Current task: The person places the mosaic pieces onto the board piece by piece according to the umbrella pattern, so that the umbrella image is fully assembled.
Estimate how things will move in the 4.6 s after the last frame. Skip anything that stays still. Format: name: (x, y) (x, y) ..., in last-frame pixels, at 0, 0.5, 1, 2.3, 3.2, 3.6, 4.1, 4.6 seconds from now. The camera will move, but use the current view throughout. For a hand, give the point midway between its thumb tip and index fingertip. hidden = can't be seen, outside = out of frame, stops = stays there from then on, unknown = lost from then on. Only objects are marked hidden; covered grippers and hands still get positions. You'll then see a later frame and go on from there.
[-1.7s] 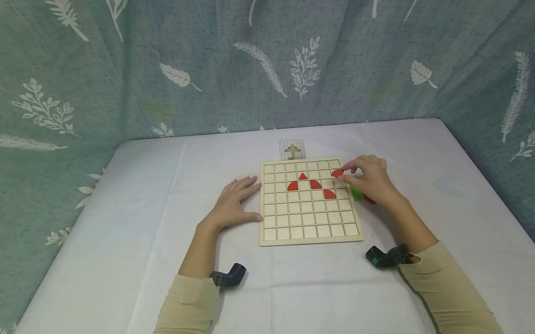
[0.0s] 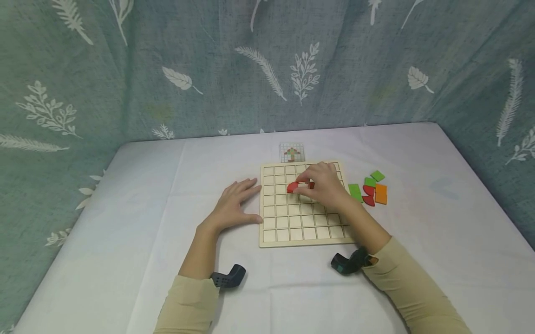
red quarter-circle mosaic piece: (293, 186) (283, 195) (280, 199) stops
right hand: (285, 188) (273, 196) (272, 199) (280, 200) (297, 199) (305, 198) (322, 200) (343, 200)

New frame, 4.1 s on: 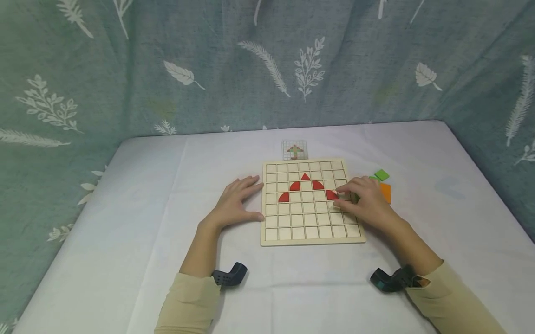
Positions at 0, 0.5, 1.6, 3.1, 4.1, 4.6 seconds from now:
red quarter-circle mosaic piece: (373, 200) (373, 200) (372, 209) (336, 225) (308, 227) (298, 229)
right hand: (325, 199) (346, 199) (362, 212) (326, 229) (300, 232) (290, 233)

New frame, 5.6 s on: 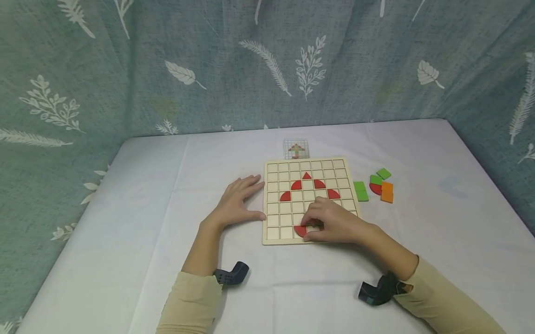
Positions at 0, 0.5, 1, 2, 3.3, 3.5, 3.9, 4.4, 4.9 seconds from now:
red quarter-circle mosaic piece: (376, 188) (376, 188) (376, 188) hidden (374, 189) (374, 190) (374, 192) (375, 194) (365, 196)
right hand: (293, 234) (302, 229) (315, 218) (344, 202) (361, 192) (363, 193) (361, 192) (361, 194) (350, 197)

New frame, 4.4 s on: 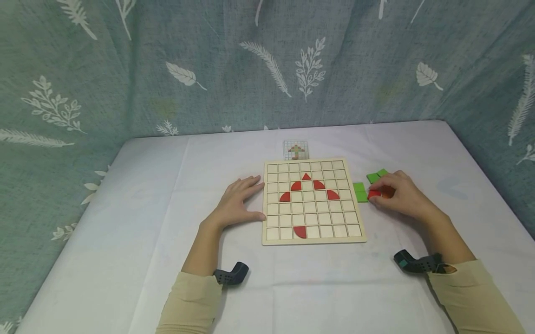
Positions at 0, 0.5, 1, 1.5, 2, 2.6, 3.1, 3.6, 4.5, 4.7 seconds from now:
red quarter-circle mosaic piece: (374, 195) (364, 197) (348, 202) (331, 212) (319, 224) (314, 229) stops
right hand: (361, 194) (350, 198) (334, 205) (317, 213) (306, 224) (301, 231) (300, 233) (300, 230) (321, 204) (329, 198)

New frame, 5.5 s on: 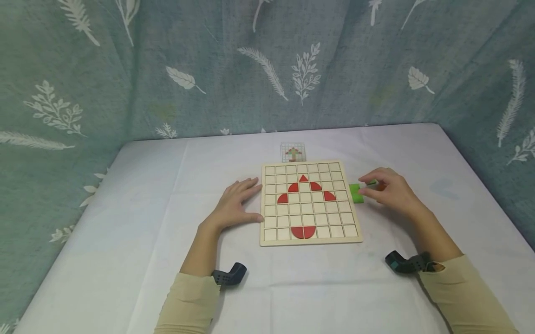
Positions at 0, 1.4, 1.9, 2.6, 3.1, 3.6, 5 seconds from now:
orange square mosaic piece: hidden (383, 187) (383, 187) (379, 186) (364, 185) (349, 185) (312, 195)
right hand: (349, 186) (369, 185) (369, 186) (364, 185) (350, 186) (335, 186) (300, 197)

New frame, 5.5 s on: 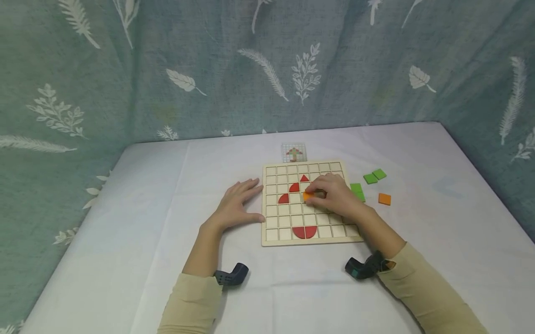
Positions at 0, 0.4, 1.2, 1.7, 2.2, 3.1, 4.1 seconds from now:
right hand: (296, 198) (296, 199) (296, 200) (299, 200) (310, 198) (340, 196) (370, 201)

